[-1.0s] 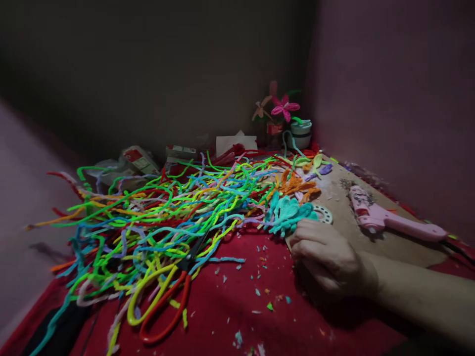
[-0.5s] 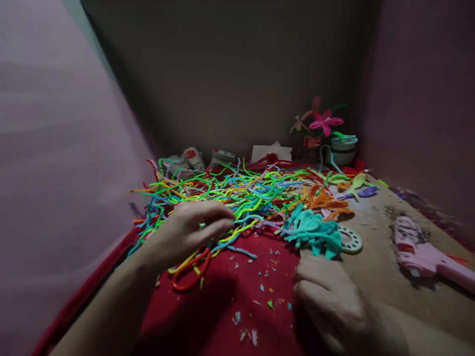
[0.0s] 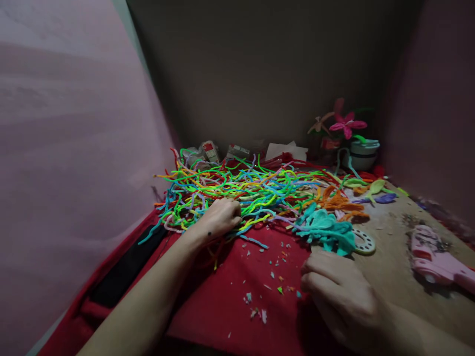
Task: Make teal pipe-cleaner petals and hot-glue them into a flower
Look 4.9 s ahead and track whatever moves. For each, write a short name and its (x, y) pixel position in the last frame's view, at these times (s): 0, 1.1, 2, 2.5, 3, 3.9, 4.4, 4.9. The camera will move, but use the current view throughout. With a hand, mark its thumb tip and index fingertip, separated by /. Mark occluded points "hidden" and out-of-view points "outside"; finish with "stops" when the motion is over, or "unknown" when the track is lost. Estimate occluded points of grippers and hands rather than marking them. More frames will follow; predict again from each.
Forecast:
green pipe cleaner: hidden hidden (275, 150) (271, 162) (261, 178) (218, 195) (191, 165) (242, 188)
green pipe cleaner: hidden hidden hidden hidden hidden (260, 206) (197, 170) (237, 192)
left hand: (238, 217)/(237, 218) (216, 195)/(221, 195) (235, 197)/(237, 198) (242, 213)/(245, 215) (240, 206)/(242, 207) (234, 192)/(238, 196) (188, 168)/(194, 166) (232, 190)/(240, 190)
right hand: (314, 279)/(308, 299) (262, 225)/(259, 226) (265, 154)/(262, 159) (265, 164)/(260, 168) (258, 184)/(253, 182) (257, 200)/(256, 202) (266, 188)/(264, 188) (257, 198)/(253, 199)

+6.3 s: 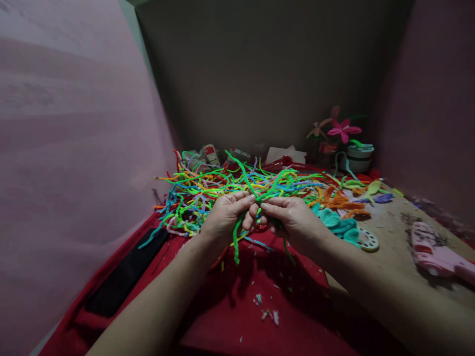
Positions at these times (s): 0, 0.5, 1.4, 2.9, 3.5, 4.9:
green pipe cleaner: (258, 200) (259, 199) (260, 201) (263, 197) (252, 203) (242, 201)
green pipe cleaner: (260, 200) (264, 200) (262, 200) (264, 198) (253, 205) (244, 204)
left hand: (256, 197)/(257, 210) (259, 206)/(265, 209) (261, 208)/(264, 210) (266, 205)/(270, 206) (251, 193)/(242, 203) (242, 190)/(241, 193)
right hand: (261, 205)/(258, 214) (264, 203)/(265, 217) (261, 200)/(277, 208) (263, 201)/(262, 214) (255, 209)/(260, 224) (252, 227)/(245, 228)

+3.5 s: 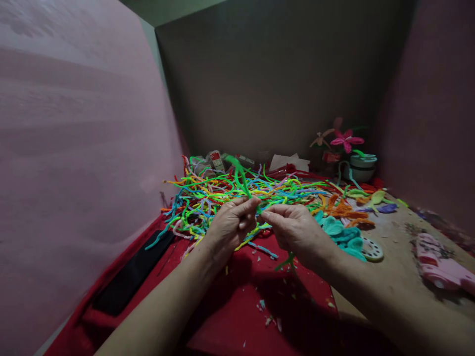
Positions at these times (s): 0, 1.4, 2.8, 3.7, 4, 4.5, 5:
green pipe cleaner: (258, 208) (248, 206) (241, 203) (252, 210) (270, 219) (271, 225) (274, 224)
green pipe cleaner: (259, 210) (249, 209) (243, 205) (254, 212) (272, 221) (273, 226) (275, 225)
left hand: (257, 198)/(248, 208) (248, 196)/(246, 198) (247, 193)/(242, 197) (256, 201)/(257, 205) (273, 216)/(280, 219) (273, 217)/(264, 228) (274, 222)/(268, 230)
right hand: (261, 214)/(265, 228) (257, 232)/(251, 233) (262, 265)/(246, 259) (264, 241)/(246, 254) (274, 223)/(265, 226) (273, 227)/(273, 239) (276, 228)/(279, 242)

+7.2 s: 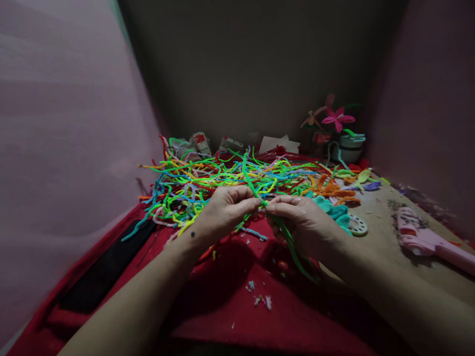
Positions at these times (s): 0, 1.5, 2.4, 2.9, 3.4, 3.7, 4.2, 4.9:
green pipe cleaner: (264, 205) (271, 197) (270, 202) (270, 203) (263, 224) (262, 214) (269, 204) (267, 207)
green pipe cleaner: (266, 206) (269, 197) (269, 204) (269, 205) (262, 226) (261, 217) (268, 205) (266, 209)
left hand: (263, 202)/(256, 214) (234, 200)/(236, 200) (264, 208)/(271, 206) (260, 219)/(273, 210) (262, 227)/(255, 233) (265, 211)/(252, 222) (264, 201)/(261, 208) (265, 207)/(267, 201)
right hand: (268, 209)/(273, 215) (275, 201)/(278, 203) (273, 207)/(280, 213) (273, 212)/(282, 216) (272, 234)/(272, 248) (271, 217)/(271, 230) (273, 206)/(279, 219) (271, 209)/(276, 221)

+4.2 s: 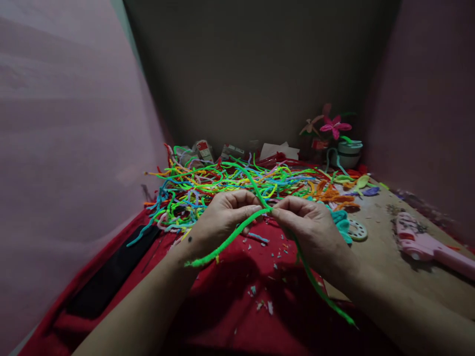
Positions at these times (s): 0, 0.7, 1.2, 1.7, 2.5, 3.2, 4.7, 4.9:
green pipe cleaner: (269, 210) (268, 213) (270, 210) (266, 216) (255, 221) (254, 216) (259, 218) (263, 225)
green pipe cleaner: (268, 211) (267, 215) (269, 211) (267, 218) (257, 223) (255, 224) (261, 222) (265, 227)
left hand: (265, 207)/(262, 214) (266, 212)/(267, 207) (265, 215)/(270, 211) (267, 215)/(262, 224) (257, 219)/(244, 226) (257, 226)/(250, 234) (262, 209)/(258, 216) (262, 206)/(256, 212)
right hand: (273, 211)/(279, 224) (271, 215)/(276, 226) (273, 215)/(281, 221) (272, 222)/(271, 233) (266, 234)/(280, 248) (265, 214)/(254, 212) (260, 222)/(258, 229) (258, 223)/(257, 230)

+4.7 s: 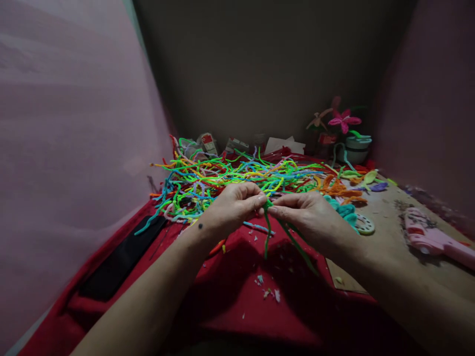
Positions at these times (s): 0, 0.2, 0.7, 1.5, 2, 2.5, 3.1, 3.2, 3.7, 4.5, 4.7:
green pipe cleaner: (268, 208) (271, 215) (278, 225) (272, 221) (273, 221) (270, 210) (266, 202) (264, 200) stops
green pipe cleaner: (270, 212) (274, 217) (282, 227) (275, 222) (276, 223) (273, 211) (268, 203) (266, 201) stops
left hand: (271, 199)/(266, 206) (271, 196)/(265, 202) (274, 198)/(264, 214) (277, 206)/(270, 217) (280, 206)/(269, 217) (281, 204)/(276, 217) (278, 203)/(271, 212) (274, 201)/(269, 209) (268, 195)/(259, 207) (272, 197)/(265, 208) (272, 198)/(266, 207)
right hand: (269, 212)/(267, 219) (268, 212)/(265, 219) (269, 222)/(268, 224) (271, 227)/(270, 229) (271, 227)/(271, 231) (270, 223)/(277, 233) (274, 216)/(270, 225) (277, 210)/(270, 218) (278, 213)/(273, 217) (277, 212)/(278, 220) (277, 210)/(284, 227)

